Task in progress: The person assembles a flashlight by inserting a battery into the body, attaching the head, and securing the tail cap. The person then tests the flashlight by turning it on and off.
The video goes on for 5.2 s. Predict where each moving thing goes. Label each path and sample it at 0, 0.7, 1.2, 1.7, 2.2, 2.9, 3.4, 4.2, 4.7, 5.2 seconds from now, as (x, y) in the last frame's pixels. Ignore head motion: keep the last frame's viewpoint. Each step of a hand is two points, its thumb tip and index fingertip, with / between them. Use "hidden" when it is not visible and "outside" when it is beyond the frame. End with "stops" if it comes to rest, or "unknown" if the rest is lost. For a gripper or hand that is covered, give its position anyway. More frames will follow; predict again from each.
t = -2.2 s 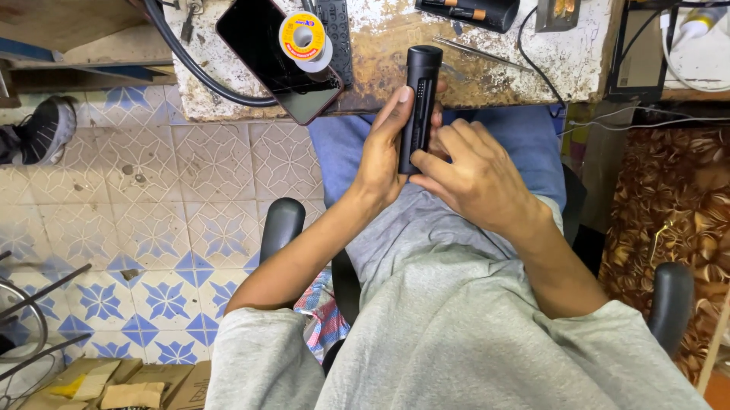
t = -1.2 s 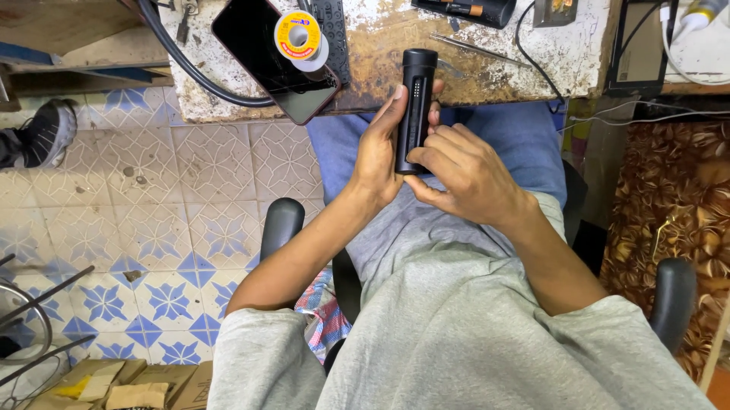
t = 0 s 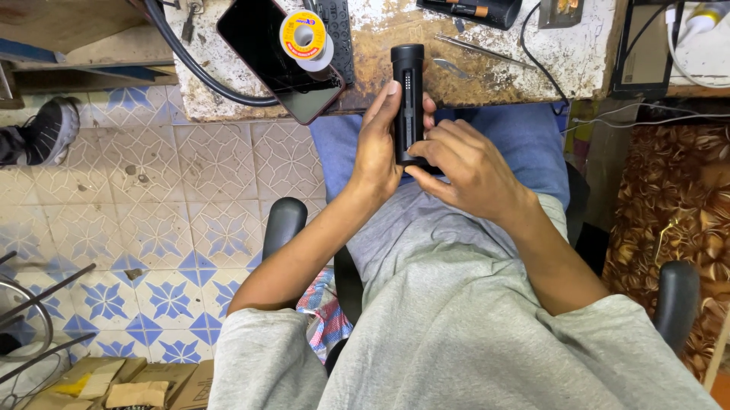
black cylindrical flashlight body: (408, 106) (398, 92) (398, 92) (402, 95) stops
black and copper battery: (470, 10) (462, 13) (436, 74) (408, 119) (400, 124) (396, 125) (402, 122) (401, 123) stops
black and copper battery: (441, 1) (441, 1) (441, 1) (441, 1) (441, 1) (441, 1) (441, 1) (423, 59) (402, 85) (399, 88)
left hand: (394, 87)/(420, 78) (385, 77)/(407, 70) (384, 75)/(408, 67) (389, 78)/(412, 66) (388, 76)/(412, 62) (385, 77)/(412, 71) (389, 78)/(413, 65) (390, 78)/(416, 72) (391, 79)/(414, 88) (389, 80)/(411, 71)
right hand: (406, 163)/(408, 150) (470, 12)/(474, 13) (440, 72)/(437, 64) (404, 109)/(416, 97) (394, 108)/(403, 101) (404, 132)/(393, 103) (458, 28)/(451, 12) (427, 51)/(432, 44) (394, 76)/(397, 61) (403, 90)/(396, 65)

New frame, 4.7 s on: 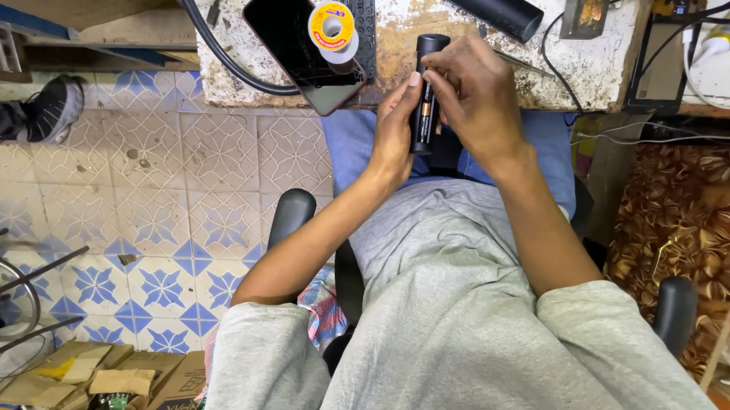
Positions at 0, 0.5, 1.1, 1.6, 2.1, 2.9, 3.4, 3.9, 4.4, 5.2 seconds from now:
black cylindrical flashlight body: (427, 96) (425, 98) (430, 101) (440, 108) (445, 107) (448, 107) (447, 107) (438, 102) (435, 100) (450, 103)
black and copper battery: (424, 123) (422, 126) (425, 130) (434, 142) (438, 143) (439, 143) (438, 142) (434, 138) (434, 132) hidden
black and copper battery: (430, 82) (426, 85) (431, 90) (442, 102) (447, 103) (449, 105) (448, 105) (440, 95) (438, 91) hidden
left hand: (418, 76)/(439, 87) (415, 77)/(436, 70) (419, 83)/(440, 78) (431, 95)/(456, 79) (434, 99)/(458, 108) (436, 100)/(464, 119) (435, 100)/(462, 117) (426, 91)/(456, 102) (420, 85)/(452, 100) (445, 99)/(439, 83)
right hand: (423, 73)/(427, 58) (429, 88)/(426, 62) (432, 104)/(428, 79) (447, 116)/(443, 91) (455, 119)/(447, 91) (448, 139)/(480, 76) (446, 136)/(462, 84) (441, 131)/(451, 78) (433, 136)/(459, 78) (443, 121)/(438, 94)

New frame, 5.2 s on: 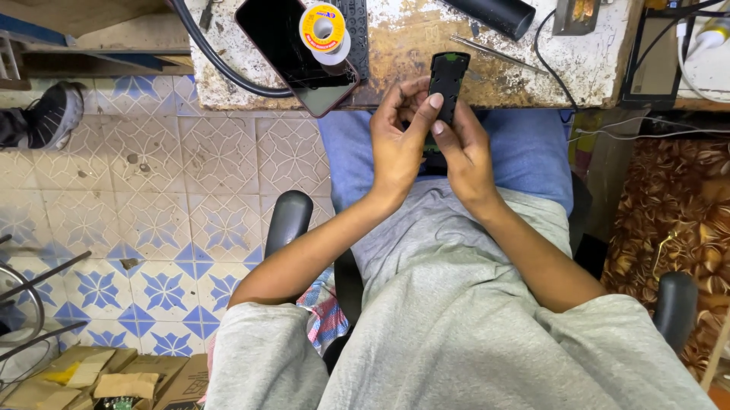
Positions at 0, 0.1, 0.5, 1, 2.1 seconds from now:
black cylindrical flashlight body: (441, 102) (439, 106) (432, 119) (441, 133) (436, 126)
left hand: (436, 99)/(431, 83) (427, 95)/(427, 79) (427, 96)/(445, 63) (435, 121)/(468, 89) (429, 106)/(452, 75)
right hand: (435, 120)/(430, 93) (434, 123)/(429, 104) (429, 133)/(427, 115) (435, 138)/(428, 132) (432, 140)/(425, 109)

